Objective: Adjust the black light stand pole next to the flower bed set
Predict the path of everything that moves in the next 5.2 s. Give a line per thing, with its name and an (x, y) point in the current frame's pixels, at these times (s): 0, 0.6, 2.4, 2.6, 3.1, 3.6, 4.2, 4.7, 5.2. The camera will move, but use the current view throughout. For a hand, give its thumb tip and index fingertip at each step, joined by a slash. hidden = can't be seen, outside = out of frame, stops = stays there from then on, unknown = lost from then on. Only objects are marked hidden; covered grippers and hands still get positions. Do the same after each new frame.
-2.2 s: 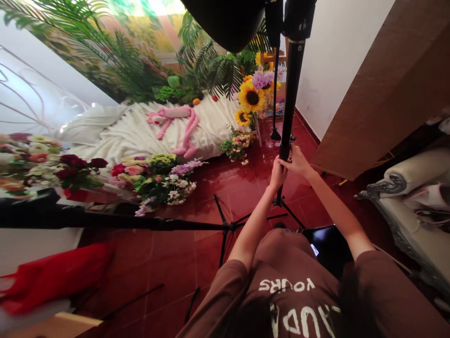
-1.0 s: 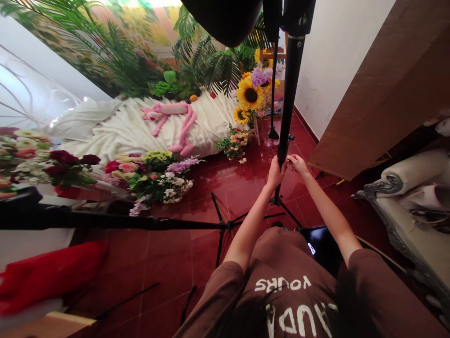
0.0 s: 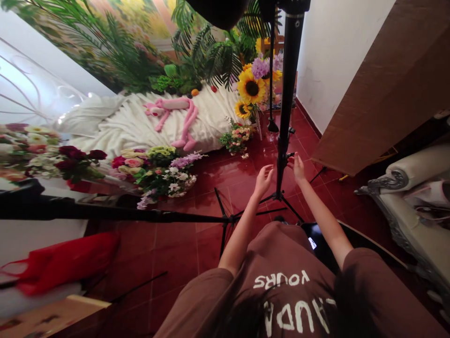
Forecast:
black light stand: (285, 122) (267, 157) stops
black light stand: (105, 212) (105, 212) (2, 206) (2, 201) (47, 197) (44, 207) (71, 202) (72, 199) (68, 200)
left hand: (273, 170)/(272, 167) (159, 224)/(164, 225) (137, 216)/(152, 209) (142, 214)/(151, 209) (157, 208)/(140, 207) unknown
right hand: (296, 153)/(290, 158) (264, 184)/(265, 185) (15, 233)/(34, 208) outside/(26, 217) (106, 229)/(116, 219) (121, 229)/(127, 217) (158, 224)/(163, 215) (164, 214)/(167, 214) (155, 225)/(163, 213)

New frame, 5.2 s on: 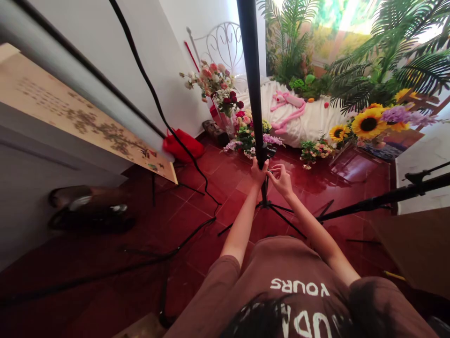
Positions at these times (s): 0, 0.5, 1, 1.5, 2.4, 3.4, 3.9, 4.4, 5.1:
black light stand: (392, 196) (392, 196) (392, 196) (392, 196) (441, 176) (440, 174) (437, 174) (445, 171) outside
black light stand: (258, 130) (258, 131) (258, 132) (260, 145) stops
left hand: (267, 160)/(263, 158) (266, 161)/(264, 157) (266, 160)/(263, 158) (262, 183)/(260, 180) (379, 209)/(374, 201) (377, 209)/(373, 200) (379, 210)/(375, 202) (395, 201)/(390, 195) (428, 190)/(425, 185)
right hand: (267, 172)/(272, 169) (271, 174)/(275, 168) (270, 169)/(275, 168) (297, 194)/(297, 193) (395, 209)/(380, 212) (391, 212)/(387, 202) (390, 209)/(388, 211) (370, 207)/(381, 197) (393, 202)/(392, 199)

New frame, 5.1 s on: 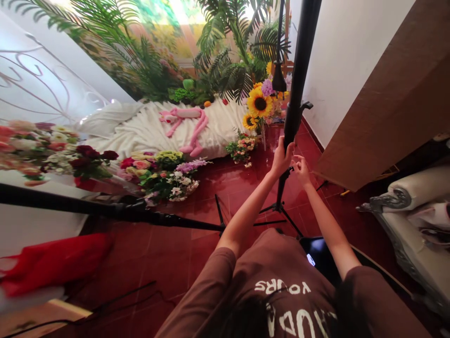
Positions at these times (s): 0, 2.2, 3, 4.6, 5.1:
black light stand: (293, 117) (288, 159) stops
black light stand: (120, 212) (55, 210) (42, 207) (23, 206) (38, 203)
left hand: (293, 144)/(292, 140) (151, 212)/(148, 209) unknown
right hand: (292, 161)/(293, 158) (183, 211)/(189, 221) (163, 221)/(179, 217) (167, 222)/(175, 219) (167, 223)/(177, 220)

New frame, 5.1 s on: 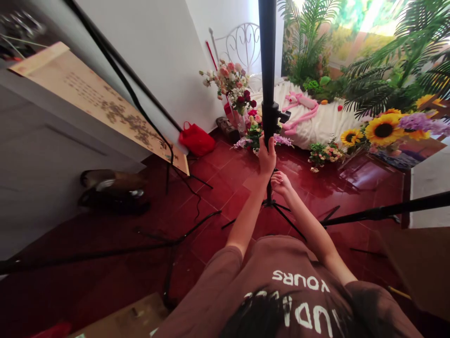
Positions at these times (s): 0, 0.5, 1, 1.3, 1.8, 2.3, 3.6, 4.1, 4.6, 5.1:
black light stand: (396, 208) (396, 208) (396, 208) outside outside outside outside outside (441, 194) (444, 194)
left hand: (271, 140)/(271, 137) (280, 197)/(280, 191) (331, 212)/(331, 215) (385, 212)/(386, 207) (401, 211)/(394, 214) (399, 211)/(394, 213) (401, 211)/(394, 214) (399, 222)/(395, 208) (395, 217)/(394, 207) (398, 216)/(393, 213)
right hand: (274, 173)/(281, 176) (292, 193)/(292, 193) (340, 223)/(339, 223) (394, 228)/(383, 224) (398, 221)/(390, 218) (395, 223)/(391, 216) unknown

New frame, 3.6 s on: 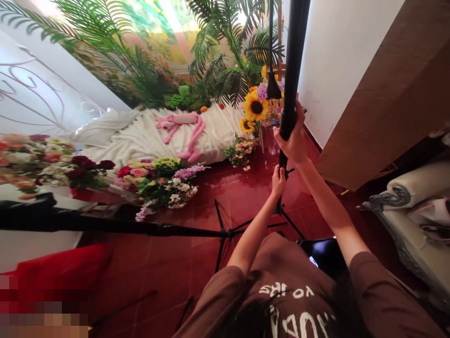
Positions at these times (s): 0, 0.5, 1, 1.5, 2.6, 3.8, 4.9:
black light stand: (288, 122) (286, 133) (285, 142) (286, 140) (285, 142) (270, 173) (270, 173)
black light stand: (98, 223) (98, 223) (98, 223) (98, 223) (98, 223) (98, 223) outside
left hand: (283, 168)/(286, 169) (290, 173)/(284, 165) (288, 171)/(285, 163) (288, 170)/(286, 169) (287, 170)/(286, 169) (159, 235)/(161, 231) (135, 234)/(155, 225)

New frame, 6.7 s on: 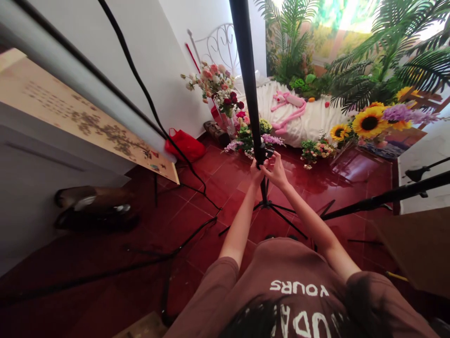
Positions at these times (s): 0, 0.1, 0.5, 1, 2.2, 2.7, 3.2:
black light stand: (390, 196) (390, 196) (390, 196) (390, 196) (390, 196) (444, 178) (443, 175)
right hand: (260, 165)/(269, 152) (263, 170)/(272, 157) (269, 170)/(274, 166) (269, 170)/(275, 174) (333, 229)/(331, 226) (370, 227)/(365, 225) (390, 206)/(385, 208)

